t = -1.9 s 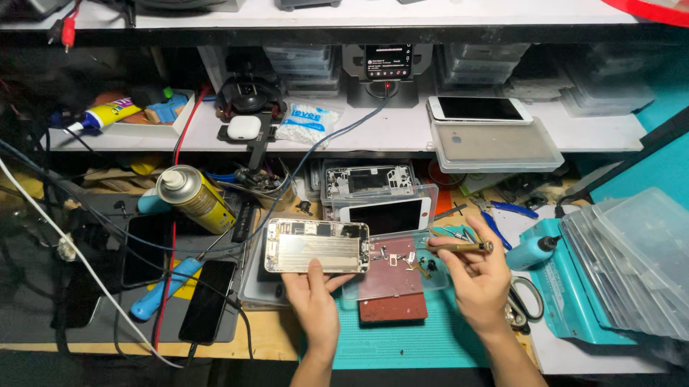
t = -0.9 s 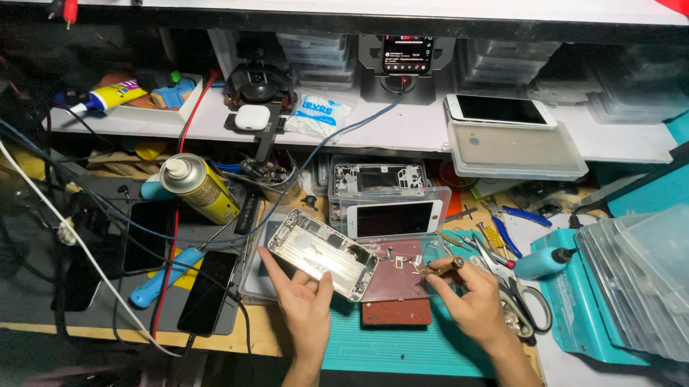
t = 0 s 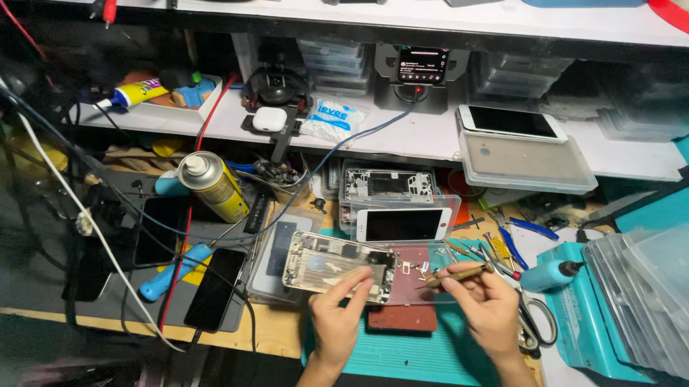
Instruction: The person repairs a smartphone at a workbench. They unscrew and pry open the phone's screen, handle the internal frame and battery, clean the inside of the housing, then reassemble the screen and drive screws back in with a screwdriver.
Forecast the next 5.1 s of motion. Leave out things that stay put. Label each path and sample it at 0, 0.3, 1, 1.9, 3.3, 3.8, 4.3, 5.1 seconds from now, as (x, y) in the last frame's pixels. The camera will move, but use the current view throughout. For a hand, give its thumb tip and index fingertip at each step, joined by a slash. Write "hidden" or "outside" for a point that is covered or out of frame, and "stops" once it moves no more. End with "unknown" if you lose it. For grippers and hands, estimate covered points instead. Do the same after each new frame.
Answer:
opened phone housing: (339, 269) (365, 272) (368, 274) (367, 274) (355, 267) (355, 266) (360, 265) (367, 260)
brass precision screwdriver: (456, 276) (450, 275) (449, 278) (446, 280) (442, 275) (440, 274) (443, 269) (454, 264)
left hand: (367, 283)/(364, 270) (397, 295)/(391, 281) (400, 293)/(396, 287) (397, 293)/(393, 287) (383, 281)/(379, 271) (381, 281)/(379, 272) (384, 280)/(385, 270) (389, 275)/(394, 268)
right hand: (449, 283)/(450, 269) (445, 282)/(443, 266) (440, 288)/(440, 271) (437, 291)/(434, 275) (433, 284)/(456, 251) (430, 282)/(451, 252) (433, 275)/(451, 242) (448, 268)/(461, 239)

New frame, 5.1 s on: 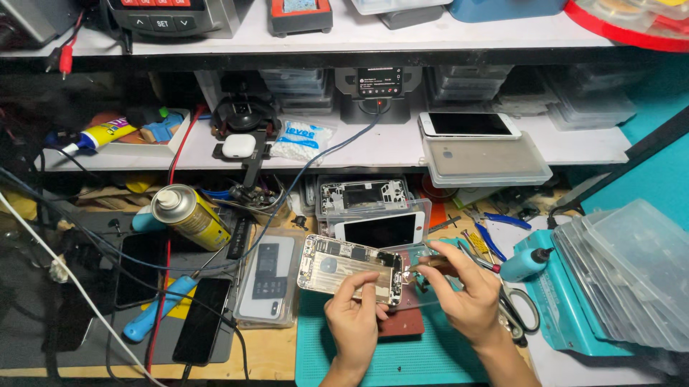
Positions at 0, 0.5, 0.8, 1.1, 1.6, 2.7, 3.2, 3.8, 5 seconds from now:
brass precision screwdriver: (431, 263) (433, 263) (425, 262) (420, 264) (416, 264) (420, 264) (467, 246) (432, 270) (430, 258)
left hand: (372, 282)/(377, 275) (376, 282)/(379, 275) (369, 281)/(373, 274) (366, 283)/(370, 276) (363, 281)/(367, 276) (369, 281)/(374, 277) (367, 281)/(372, 276) (375, 287)/(380, 282) (374, 284)/(307, 257)
right hand: (426, 268)/(434, 239) (428, 271)/(436, 237) (422, 272)/(431, 237) (420, 271)/(423, 241) (419, 272)/(419, 243) (419, 271)/(426, 238) (460, 254)/(454, 242) (413, 281)/(406, 272) (407, 266)/(406, 262)

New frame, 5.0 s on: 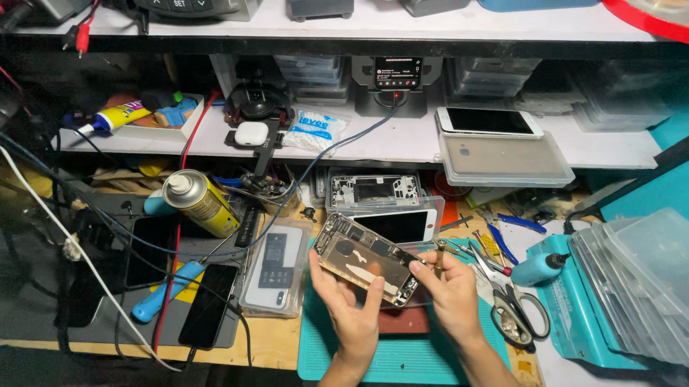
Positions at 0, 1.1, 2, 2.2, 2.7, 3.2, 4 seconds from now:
brass precision screwdriver: (439, 258) (413, 262) (417, 255) (416, 257) (416, 263) (415, 267) (410, 276)
left hand: (381, 282)/(314, 251) (389, 277)/(382, 263) (394, 285)/(390, 263) (392, 290)/(390, 264) (391, 291)/(389, 269) (389, 278)/(384, 260) (386, 284)/(384, 275)
right hand: (415, 266)/(414, 261) (396, 269)/(398, 270) (401, 271)/(395, 267) (400, 274)/(398, 271) (403, 277)/(402, 277) (403, 279)/(396, 273) (400, 286)/(398, 285)

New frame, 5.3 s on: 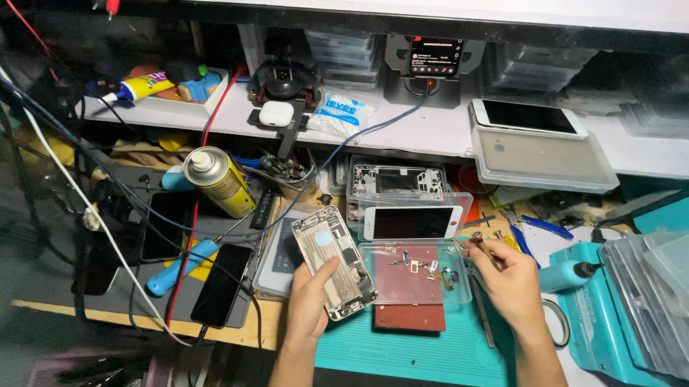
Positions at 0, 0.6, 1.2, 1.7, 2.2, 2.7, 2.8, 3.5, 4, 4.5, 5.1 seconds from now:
opened phone housing: (334, 263) (329, 267) (348, 270) (350, 271) (355, 271) (363, 275) (359, 274) (371, 277) (338, 270) (331, 255) (348, 254)
brass precision screwdriver: (487, 250) (444, 256) (440, 263) (451, 260) (446, 243) (440, 221) (441, 232) (483, 283) (408, 290) (385, 271) (398, 275)
white phone screen panel: (412, 223) (412, 223) (412, 223) (412, 223) (412, 223) (410, 245) (407, 258) outside (330, 303) (307, 222) (352, 226)
left hand: (335, 258)/(343, 245) (325, 260)/(336, 247) (342, 262)/(355, 250) (345, 264)/(355, 251) (350, 264)/(361, 253) (357, 269)/(363, 253) (353, 270)/(361, 253) (368, 277)/(377, 252) (348, 275)/(365, 255) (308, 262)/(341, 236) (324, 249)/(362, 229)
right hand: (472, 252)/(470, 249) (435, 261)/(436, 251) (434, 274)/(439, 265) (438, 269)/(444, 263) (434, 244)/(439, 231) (432, 234)/(441, 219) (437, 241)/(447, 232) (449, 286)/(457, 280) (384, 321)/(400, 269) (364, 293)/(383, 245) (374, 295)/(396, 249)

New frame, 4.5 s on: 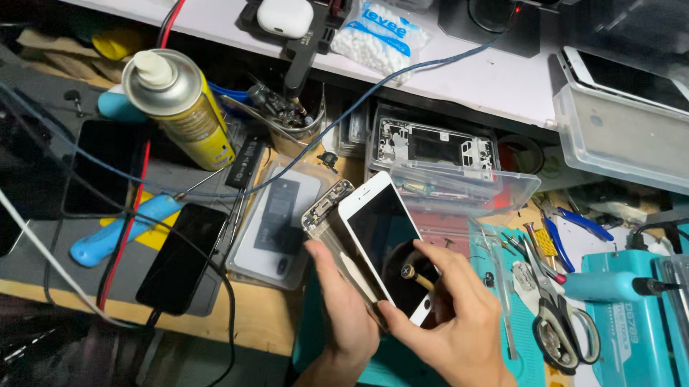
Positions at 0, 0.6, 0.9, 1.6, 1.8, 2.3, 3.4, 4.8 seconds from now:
opened phone housing: (338, 242) (362, 244) (377, 242) (398, 251) (420, 255) (427, 254) hidden (460, 274)
brass precision screwdriver: (420, 279) (434, 284) (447, 283) (461, 288) (474, 294) (470, 296) (520, 275) (535, 322)
white phone screen panel: (389, 245) (397, 250) (410, 249) (423, 252) (438, 254) (443, 248) (428, 246) (455, 266)
left hand: (307, 250)/(351, 215) (332, 235)/(382, 210) (354, 237)/(406, 212) (371, 233)/(428, 209) (394, 234)/(450, 213) (407, 234)/(462, 219) (413, 235)/(407, 195) (453, 276)/(447, 262)
right hand: (385, 305)/(421, 242) (397, 306)/(435, 248) (412, 306)/(449, 251) (427, 304)/(460, 253) (441, 311)/(473, 262) (443, 310)/(470, 259) (489, 273)/(482, 278) (506, 306)/(504, 292)

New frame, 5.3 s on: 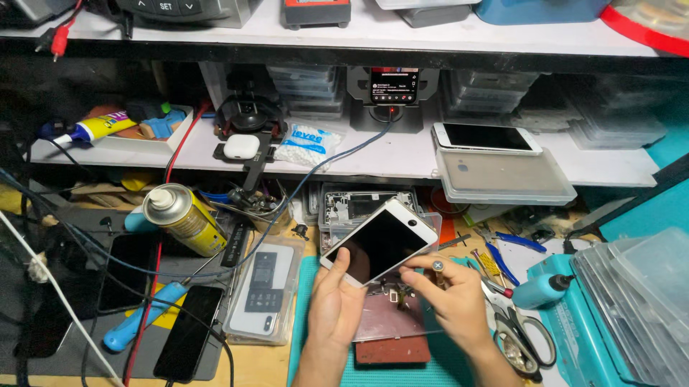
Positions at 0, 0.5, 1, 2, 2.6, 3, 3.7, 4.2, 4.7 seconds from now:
opened phone housing: (383, 281) (375, 268) (389, 280) hidden (411, 279) (410, 278) (398, 281) hidden hidden
brass precision screwdriver: (440, 275) (422, 290) (422, 296) (458, 287) (458, 295) (462, 302) (443, 304) (441, 277) (490, 272)
white phone screen panel: (379, 243) (380, 275) (388, 283) (381, 261) (405, 289) (404, 289) (395, 297) (367, 258) (412, 269)
left hand: (343, 254)/(350, 239) (382, 277)/(362, 242) (388, 283)/(383, 277) (343, 248)/(348, 236) (400, 278)/(404, 266) (398, 276)/(401, 266) (390, 280)/(393, 276) (300, 248)/(317, 247) (344, 275)/(348, 249)
right hand: (411, 277)/(409, 269) (412, 290)/(406, 274) (423, 293)/(404, 274) (429, 282)/(427, 271) (431, 289)/(428, 272) (429, 288)/(428, 273) (414, 286)/(411, 275) (418, 284)/(417, 281) (466, 272)/(459, 267)

